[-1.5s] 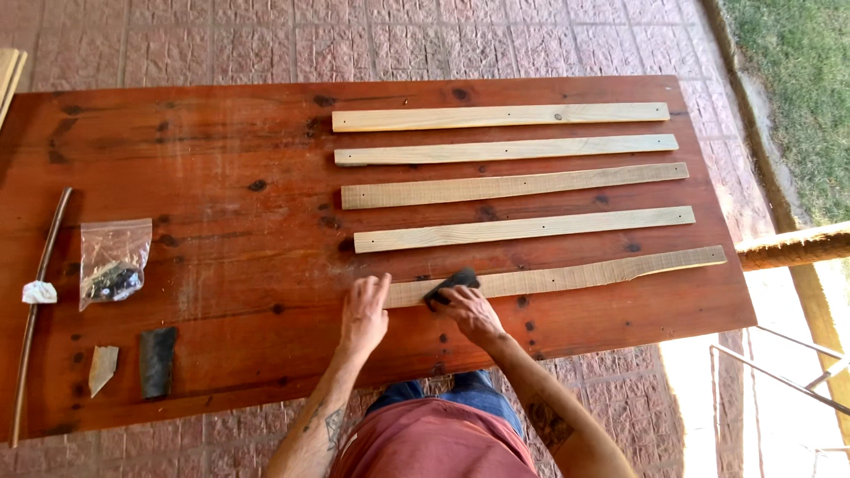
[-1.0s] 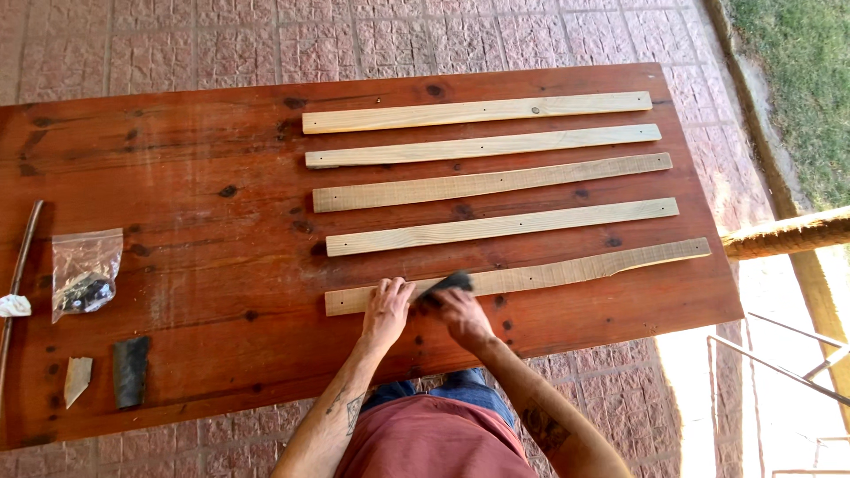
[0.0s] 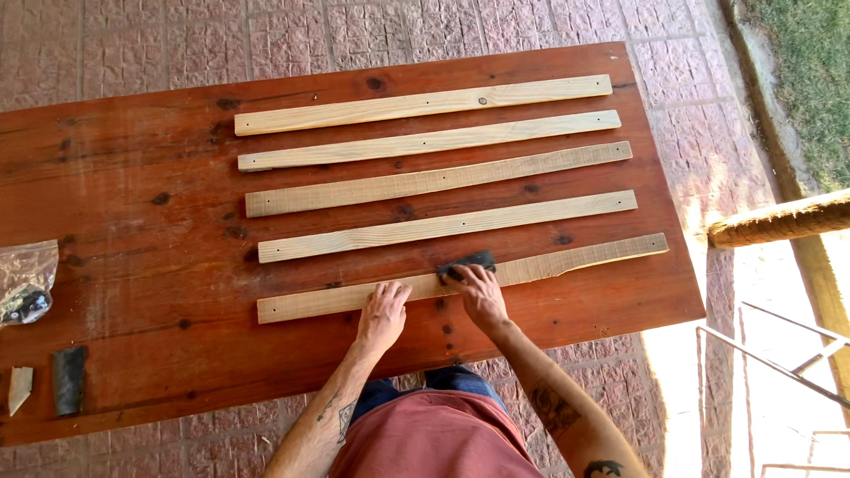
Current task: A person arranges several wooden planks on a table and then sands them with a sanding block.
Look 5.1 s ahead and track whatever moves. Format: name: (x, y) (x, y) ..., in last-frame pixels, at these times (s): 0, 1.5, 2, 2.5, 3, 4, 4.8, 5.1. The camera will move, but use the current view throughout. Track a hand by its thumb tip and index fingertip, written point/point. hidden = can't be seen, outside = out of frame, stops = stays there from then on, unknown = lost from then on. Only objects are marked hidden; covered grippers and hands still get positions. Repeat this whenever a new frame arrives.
dark sanding block: (466, 267) (505, 264) (522, 267) (526, 269) (549, 260) (593, 252) (633, 244) (638, 248)
left hand: (402, 309)/(410, 290) (403, 314)/(412, 292) (419, 311)/(416, 291) (474, 302)/(485, 281) (484, 299)/(486, 282) (525, 295)/(526, 276) stops
right hand: (463, 287)/(446, 282) (503, 281)/(494, 284) (517, 289)/(499, 285) (522, 294)/(506, 292) (551, 282)/(532, 282) (595, 273)/(580, 274) (629, 265)/(610, 260) (634, 267)/(616, 262)

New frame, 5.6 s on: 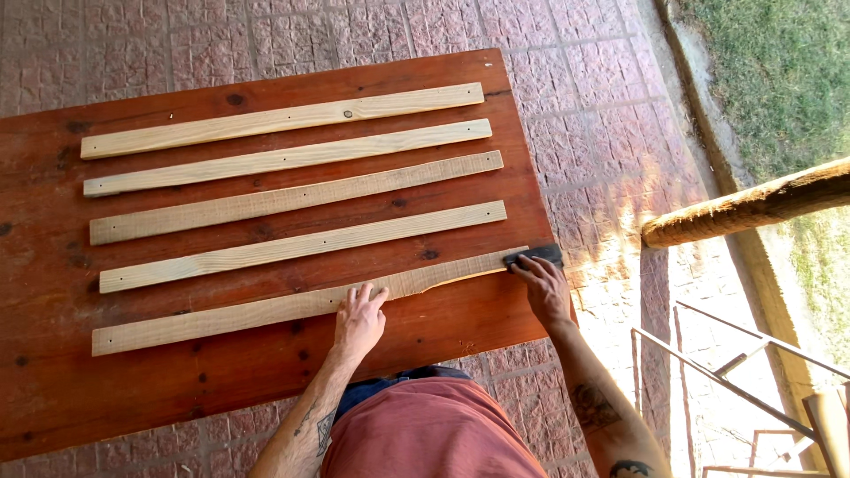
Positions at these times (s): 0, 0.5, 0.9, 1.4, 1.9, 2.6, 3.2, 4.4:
dark sanding block: (534, 259) (555, 266) (540, 283) (390, 305) (216, 397) outside outside outside
left hand: (378, 314)/(386, 292) (380, 313)/(387, 293) (380, 307)/(383, 290) (332, 346)/(328, 328) (195, 457)/(181, 444) outside outside (132, 449)/(150, 434)
right hand: (525, 274)/(512, 266) (546, 279)/(533, 268) (536, 294)/(526, 285) (400, 324)/(380, 326) (223, 428)/(205, 429) outside outside (230, 459)/(230, 444)

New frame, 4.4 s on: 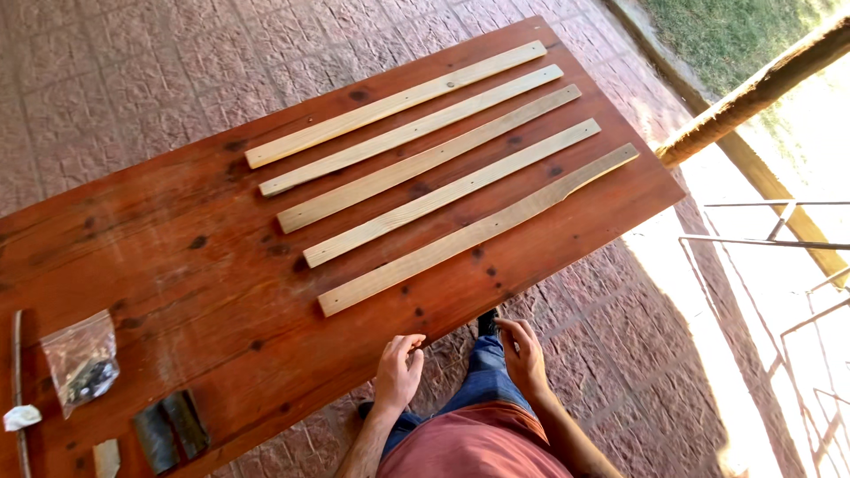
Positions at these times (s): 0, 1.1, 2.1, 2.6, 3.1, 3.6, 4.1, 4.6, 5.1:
notched brown wooden plank: (489, 227) (492, 221) (460, 180) (457, 178) (435, 147) (436, 149) (432, 135) (418, 117) (419, 121)
pale wooden plank: (458, 190) (458, 190) (458, 190) (454, 216) (432, 185) (434, 189) (430, 180) (417, 160) (419, 166)
rough brown wooden plank: (436, 155) (436, 155) (436, 155) (436, 155) (436, 155) (438, 164) (434, 150) (420, 132) (421, 135)
left hand: (419, 350)/(424, 338) (418, 273)/(420, 252) (395, 231)/(395, 210) (391, 232)/(391, 209) (369, 195)/(367, 172) (372, 200)/(370, 176) (364, 188)/(363, 157) (355, 165)/(351, 139) (355, 170)/(355, 142)
right hand: (502, 331)/(495, 322) (543, 213)/(521, 195) (513, 177)/(494, 160) (513, 174)/(486, 153) (486, 147)/(471, 127) (490, 147)/(468, 130) (485, 138)/(469, 121) (472, 117)/(459, 105) (473, 120)/(459, 109)

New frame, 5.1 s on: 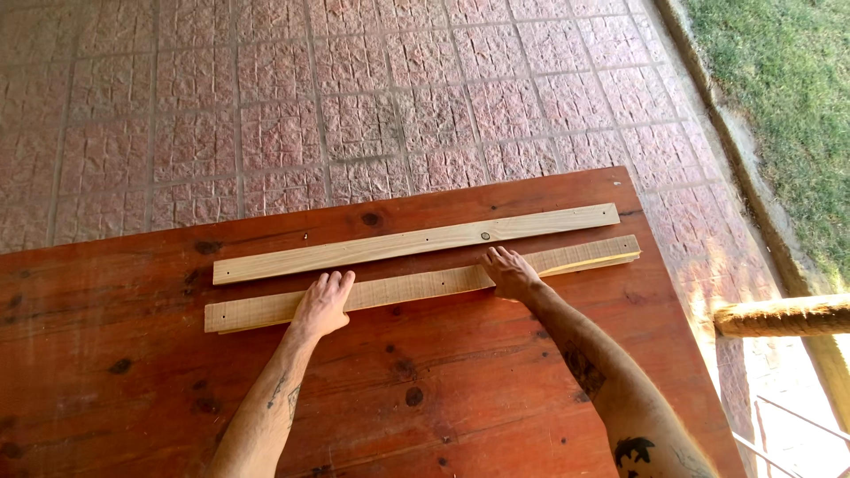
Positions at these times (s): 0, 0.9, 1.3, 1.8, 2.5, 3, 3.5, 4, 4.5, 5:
notched brown wooden plank: (430, 284) (430, 234) (430, 234) (443, 308) (417, 474) (208, 435) (111, 416) (101, 413) (106, 414) (77, 457)
pale wooden plank: (430, 291) (430, 240) (430, 240) hidden hidden hidden hidden hidden hidden hidden
rough brown wooden plank: (430, 293) (430, 243) (430, 243) hidden hidden hidden hidden hidden hidden hidden
pale greyish wooden plank: (430, 296) (430, 246) (430, 245) hidden hidden hidden hidden hidden hidden hidden
pale wooden plank with knot: (422, 240) (422, 240) (430, 247) (444, 321) hidden hidden hidden hidden hidden hidden
left hand: (339, 314)/(349, 280) (339, 265)/(343, 235) (336, 266)/(342, 234) (338, 341)/(344, 316) outside outside outside outside outside outside
right hand: (502, 287)/(489, 266) (494, 240)/(482, 216) (493, 237)/(480, 218) (507, 315)/(497, 281) (465, 434)/(422, 416) (241, 349)/(198, 361) (144, 334)/(106, 350) (127, 341)/(96, 354) (138, 340)/(104, 353) (128, 351)/(62, 371)

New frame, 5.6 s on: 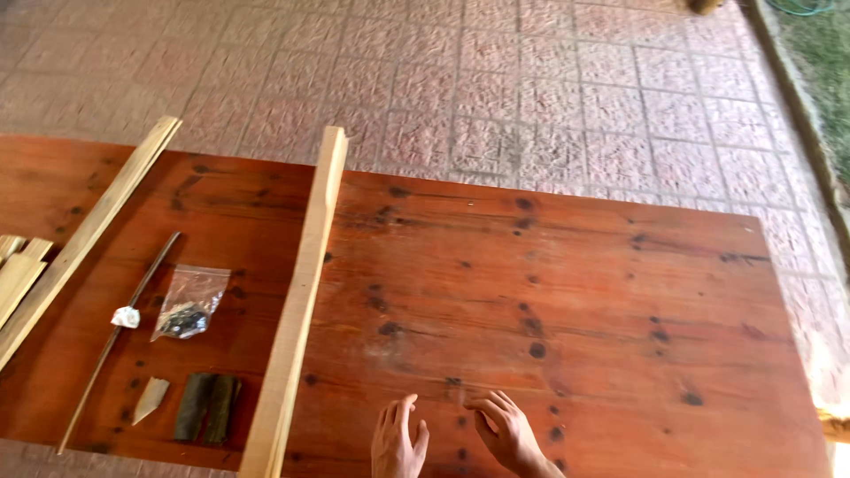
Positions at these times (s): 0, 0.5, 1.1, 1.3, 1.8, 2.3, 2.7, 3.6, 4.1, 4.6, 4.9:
left hand: (420, 422)/(415, 396) outside outside (580, 473)/(575, 452) (523, 383)/(546, 362) (565, 383)/(552, 358) (590, 399)/(584, 355) outside outside outside outside
right hand: (475, 410)/(465, 406) outside outside outside/(684, 467) (751, 428)/(708, 395) (736, 407)/(690, 378) (654, 406)/(669, 373) outside outside outside (471, 420)/(467, 422)

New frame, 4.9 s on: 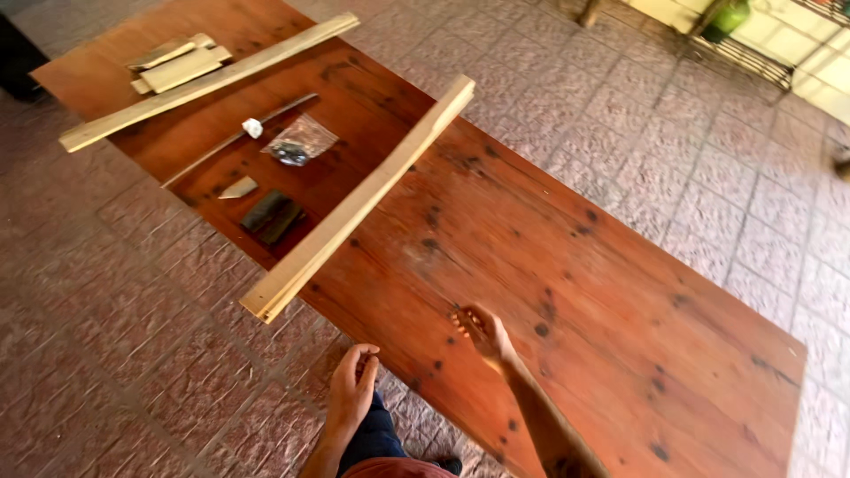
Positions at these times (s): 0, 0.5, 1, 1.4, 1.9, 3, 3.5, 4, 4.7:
notched brown wooden plank: (365, 197) (365, 197) (374, 184) (377, 200) (468, 310) (599, 307) (607, 247) (607, 246) (622, 237)
left hand: (372, 358)/(378, 351) (318, 256)/(309, 242) (331, 250)/(315, 225) (339, 253)/(326, 228) (384, 331)/(396, 303) (510, 261)/(527, 243) (528, 218)/(539, 201) (529, 216)/(538, 198) (534, 237)/(537, 230)
right hand: (460, 314)/(455, 318) (407, 194)/(395, 181) (409, 179)/(391, 165) (428, 176)/(406, 162) (517, 323)/(517, 290) (611, 342)/(623, 318) (619, 276)/(627, 255) (621, 274)/(627, 256) (605, 285)/(614, 279)

